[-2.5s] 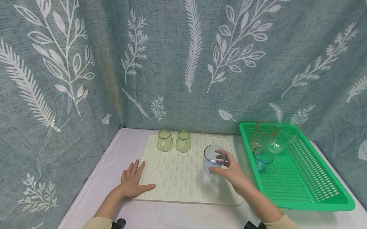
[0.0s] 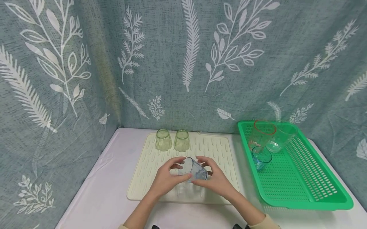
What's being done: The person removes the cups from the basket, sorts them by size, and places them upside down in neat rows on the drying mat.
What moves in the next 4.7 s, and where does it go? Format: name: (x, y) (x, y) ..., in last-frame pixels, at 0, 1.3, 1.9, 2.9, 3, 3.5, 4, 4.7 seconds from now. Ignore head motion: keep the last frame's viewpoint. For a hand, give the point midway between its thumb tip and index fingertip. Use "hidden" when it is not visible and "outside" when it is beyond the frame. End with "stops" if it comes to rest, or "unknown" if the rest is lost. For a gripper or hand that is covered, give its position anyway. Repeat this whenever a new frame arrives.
small blue glass: (194, 170) (192, 160) (201, 143) stops
left hand: (181, 163) (168, 160) (142, 168) (142, 174) stops
right hand: (187, 166) (192, 157) (198, 139) (193, 137) (193, 137) (193, 137) (198, 136) (207, 136)

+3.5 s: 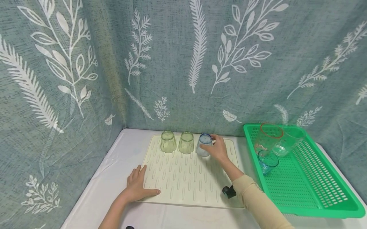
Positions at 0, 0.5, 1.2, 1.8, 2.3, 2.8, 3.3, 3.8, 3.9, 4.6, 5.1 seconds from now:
small blue glass: (267, 162) (267, 162) (267, 162) (267, 162) (267, 162) (267, 162) (269, 160) (269, 160) (269, 160) (270, 158) (269, 145)
right hand: (198, 139) (203, 138) (213, 138) (237, 140) (257, 142) (264, 151) (260, 156) (258, 157) (257, 158) (260, 153) (260, 141)

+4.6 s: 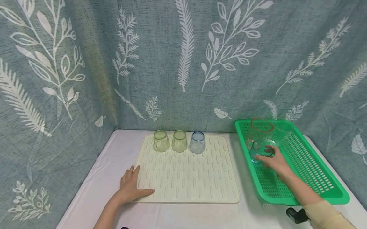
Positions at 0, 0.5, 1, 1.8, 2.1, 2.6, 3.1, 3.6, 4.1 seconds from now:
small blue glass: (260, 153) (258, 141) (236, 147) (204, 163) (201, 166) (195, 169) (193, 173) (195, 171) (191, 166)
right hand: (251, 149) (250, 137) (227, 143) (196, 158) (193, 161) (187, 168) (183, 171) (187, 165) (189, 162)

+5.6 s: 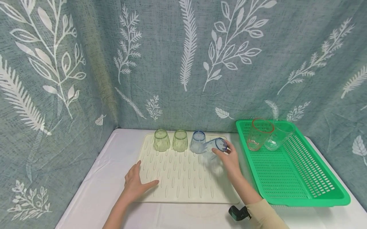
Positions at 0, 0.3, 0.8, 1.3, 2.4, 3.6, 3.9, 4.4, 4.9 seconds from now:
small blue glass: (215, 149) (215, 147) (217, 143) stops
right hand: (210, 143) (211, 140) (210, 138) (209, 137) (208, 135) (266, 119) (278, 120) (279, 130) (273, 136)

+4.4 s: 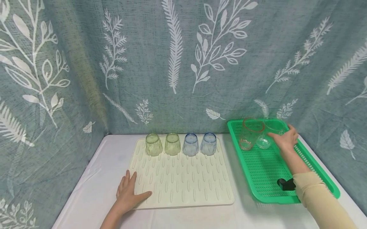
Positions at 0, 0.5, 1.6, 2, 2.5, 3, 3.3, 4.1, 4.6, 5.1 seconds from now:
tall clear glass: (269, 135) (269, 135) (268, 134) (271, 134) (276, 133) (280, 134) (272, 135) (228, 149) (208, 162) (204, 167)
right hand: (269, 128) (264, 134) (259, 134) (261, 133) (268, 129) (269, 127) (262, 129) (217, 150) (199, 162) (196, 165)

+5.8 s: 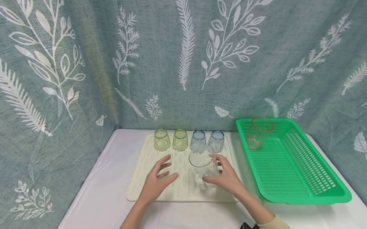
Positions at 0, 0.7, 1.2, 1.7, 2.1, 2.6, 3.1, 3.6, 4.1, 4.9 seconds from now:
tall clear glass: (204, 168) (194, 174) (196, 174) (193, 168) (188, 165) (181, 163) (173, 156) (164, 157) (156, 160) (156, 162)
left hand: (167, 161) (181, 166) (177, 165) (166, 162) (163, 162) (157, 164) (137, 179) (138, 181) unknown
right hand: (198, 165) (190, 173) (190, 172) (198, 160) (192, 161) (186, 155) (173, 148) (159, 147) (149, 151) (149, 153)

